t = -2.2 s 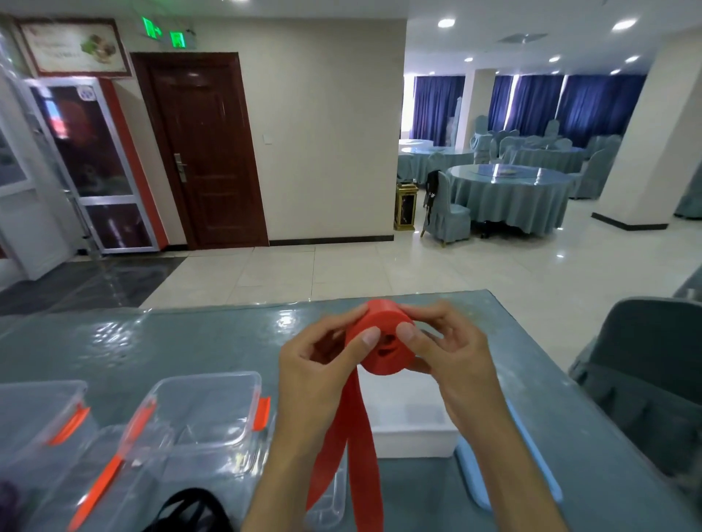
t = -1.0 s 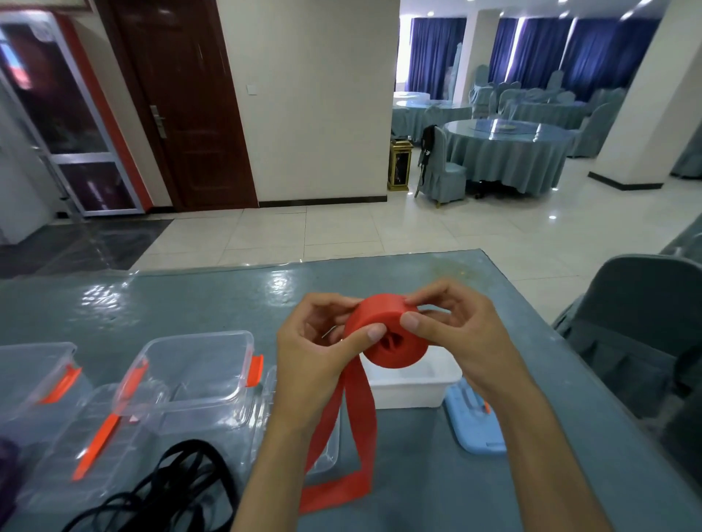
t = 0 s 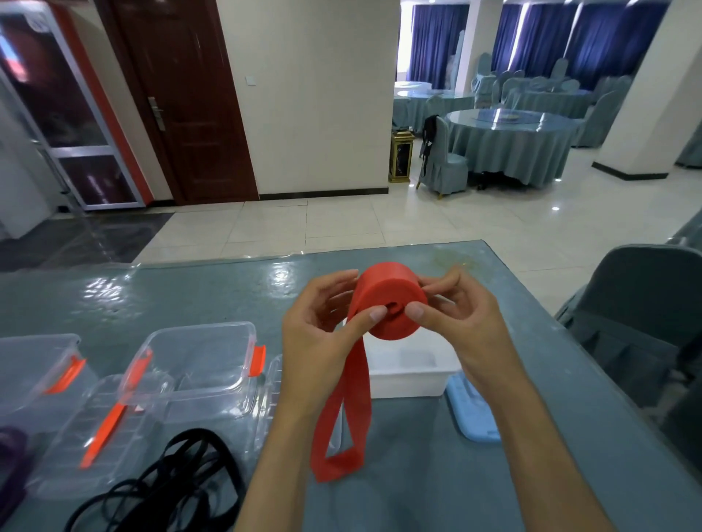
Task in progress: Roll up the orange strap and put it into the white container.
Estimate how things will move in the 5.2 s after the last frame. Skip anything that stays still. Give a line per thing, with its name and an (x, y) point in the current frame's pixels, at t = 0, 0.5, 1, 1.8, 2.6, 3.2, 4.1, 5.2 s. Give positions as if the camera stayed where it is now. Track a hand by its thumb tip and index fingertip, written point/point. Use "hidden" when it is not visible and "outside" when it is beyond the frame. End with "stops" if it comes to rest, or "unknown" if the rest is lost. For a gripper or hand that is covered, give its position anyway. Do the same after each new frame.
orange strap: (388, 304) (400, 308) (380, 319) (385, 305) (412, 330) (419, 309) (395, 357) (384, 346)
left hand: (385, 308)/(357, 272) (387, 309)/(369, 280) (370, 308)/(357, 283) (369, 310)/(339, 270) (339, 376)/(363, 359) (353, 446)/(350, 432) (345, 318)/(361, 305) (373, 339)/(348, 313)
right hand: (406, 305)/(428, 294) (419, 300)/(440, 288) (398, 308)/(412, 289) (405, 309)/(423, 287) (412, 312)/(419, 280) (430, 289)/(436, 263) (387, 350)/(384, 314) (401, 344)/(399, 298)

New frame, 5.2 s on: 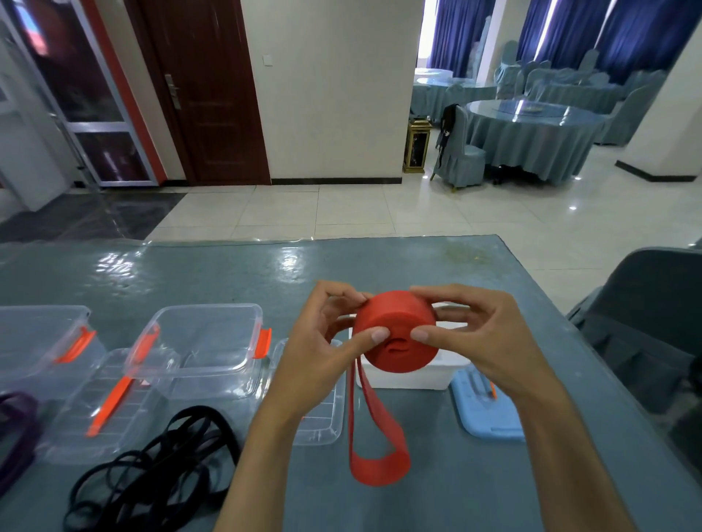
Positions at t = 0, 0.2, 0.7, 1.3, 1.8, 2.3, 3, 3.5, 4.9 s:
orange strap: (396, 333) (397, 327) (385, 332) (392, 327) (411, 320) (413, 330) (416, 343) (410, 355) (403, 318)
left hand: (385, 326)/(360, 298) (386, 339)/(372, 293) (378, 332)/(353, 287) (372, 314)/(362, 288) (395, 331)/(385, 286) (398, 343)/(385, 288) (398, 341)/(387, 297) (395, 337)/(380, 314) (385, 307)/(372, 302)
right hand: (415, 333)/(414, 285) (416, 326)/(420, 287) (400, 340)/(416, 309) (413, 334)/(431, 301) (429, 316)/(444, 281) (434, 332)/(449, 304) (439, 326)/(441, 294) (425, 344)/(426, 310) (416, 324)/(428, 317)

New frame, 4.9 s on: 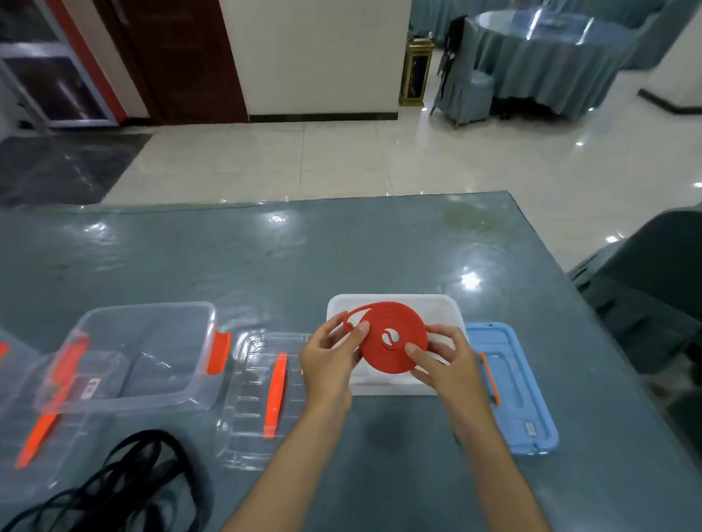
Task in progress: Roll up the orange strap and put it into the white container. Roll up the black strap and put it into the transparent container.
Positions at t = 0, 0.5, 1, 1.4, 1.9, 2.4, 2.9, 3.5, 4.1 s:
black strap: (115, 491) (115, 491) (115, 491) (115, 491) (115, 491) (115, 491) (115, 491) (149, 506) (160, 497)
left hand: (367, 324)/(350, 314) (380, 333)/(367, 328) (379, 339)/(368, 339) (370, 341)/(371, 332) outside/(309, 518) outside outside outside outside
right hand: (407, 346)/(423, 333) (404, 348)/(402, 338) (398, 352)/(394, 343) (408, 368)/(404, 343) outside/(402, 507) outside outside outside outside

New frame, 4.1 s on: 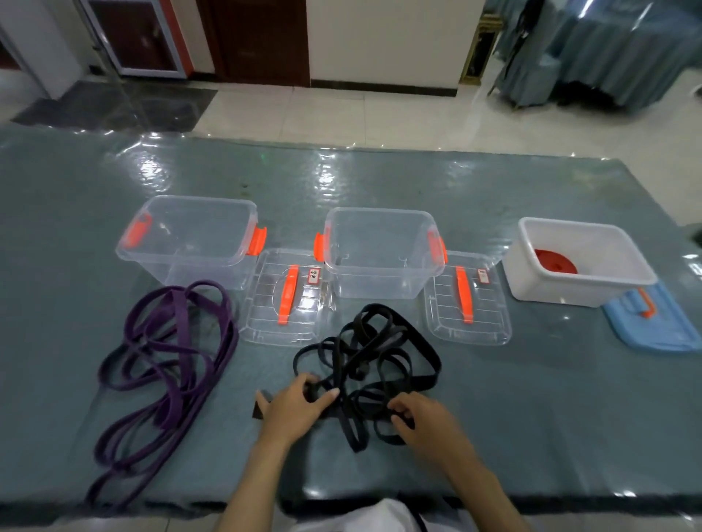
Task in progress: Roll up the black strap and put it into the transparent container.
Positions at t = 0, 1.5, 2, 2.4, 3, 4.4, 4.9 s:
black strap: (364, 367) (355, 364) (352, 374) (355, 367) (366, 354) (377, 342) (386, 349)
left hand: (335, 386)/(318, 383) (310, 329)/(300, 348) (303, 306)/(301, 324) (332, 304)/(316, 288) (381, 291)/(369, 270) (396, 250)/(387, 229) (396, 259)/(403, 232)
right hand: (394, 414)/(390, 404) (362, 424)/(366, 402) (363, 361)/(351, 363) (388, 372)/(384, 371) (384, 287)/(382, 269) (395, 254)/(390, 253) (418, 252)/(416, 236)

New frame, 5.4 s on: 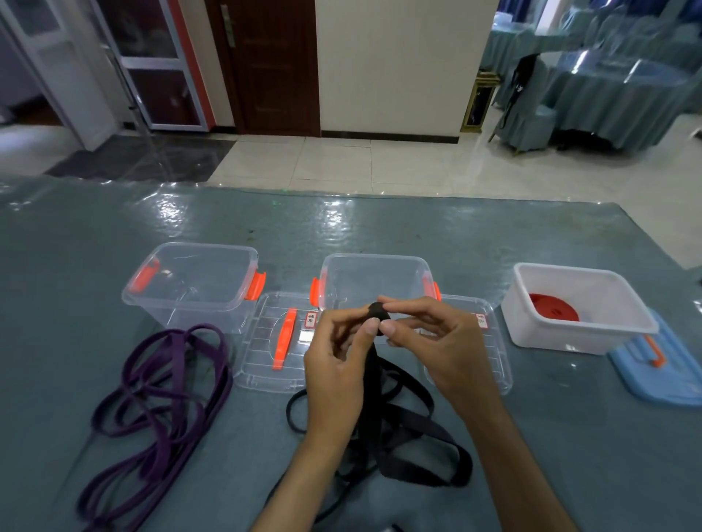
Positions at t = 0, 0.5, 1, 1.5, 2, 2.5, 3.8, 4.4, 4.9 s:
black strap: (375, 400) (383, 370) (354, 354) (345, 334) (357, 329) (354, 332) (363, 331) (368, 329) (358, 323)
left hand: (371, 318)/(362, 303) (391, 303)/(389, 271) (354, 277)/(353, 273) (353, 258)/(357, 238) (366, 265)/(364, 236) (362, 264)/(354, 243) (365, 269)/(368, 240) (368, 268)/(360, 239) (357, 250)/(346, 231)
right hand: (384, 320)/(386, 303) (404, 299)/(413, 292) (367, 296)/(382, 289) (367, 267)/(374, 256) (381, 258)/(387, 252) (380, 270)/(394, 269) (383, 262)/(400, 251) (385, 261)/(390, 251) (378, 257)/(396, 255)

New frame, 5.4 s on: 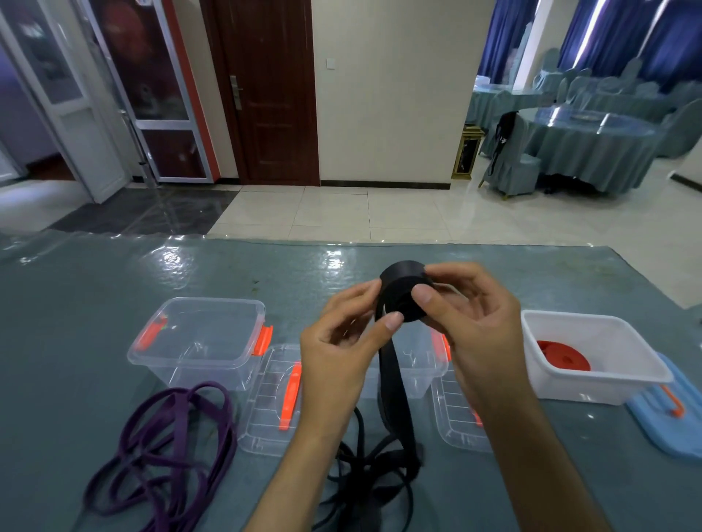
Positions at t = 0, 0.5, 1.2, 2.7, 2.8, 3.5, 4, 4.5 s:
black strap: (393, 378) (376, 365) (370, 364) (353, 372) (354, 376) (346, 366) (357, 371) (355, 368)
left hand: (392, 315)/(378, 283) (387, 287)/(375, 257) (388, 298)/(376, 264) (377, 310)/(373, 282) (375, 313)/(368, 292) (365, 308)/(352, 287) (373, 309)/(366, 288) (374, 316)/(364, 288)
right hand: (415, 289)/(427, 273) (428, 278)/(428, 281) (424, 290)/(431, 280) (412, 306)/(423, 299) (409, 309)/(426, 314) (401, 313)/(421, 326) (403, 312)/(421, 311) (409, 304)/(423, 300)

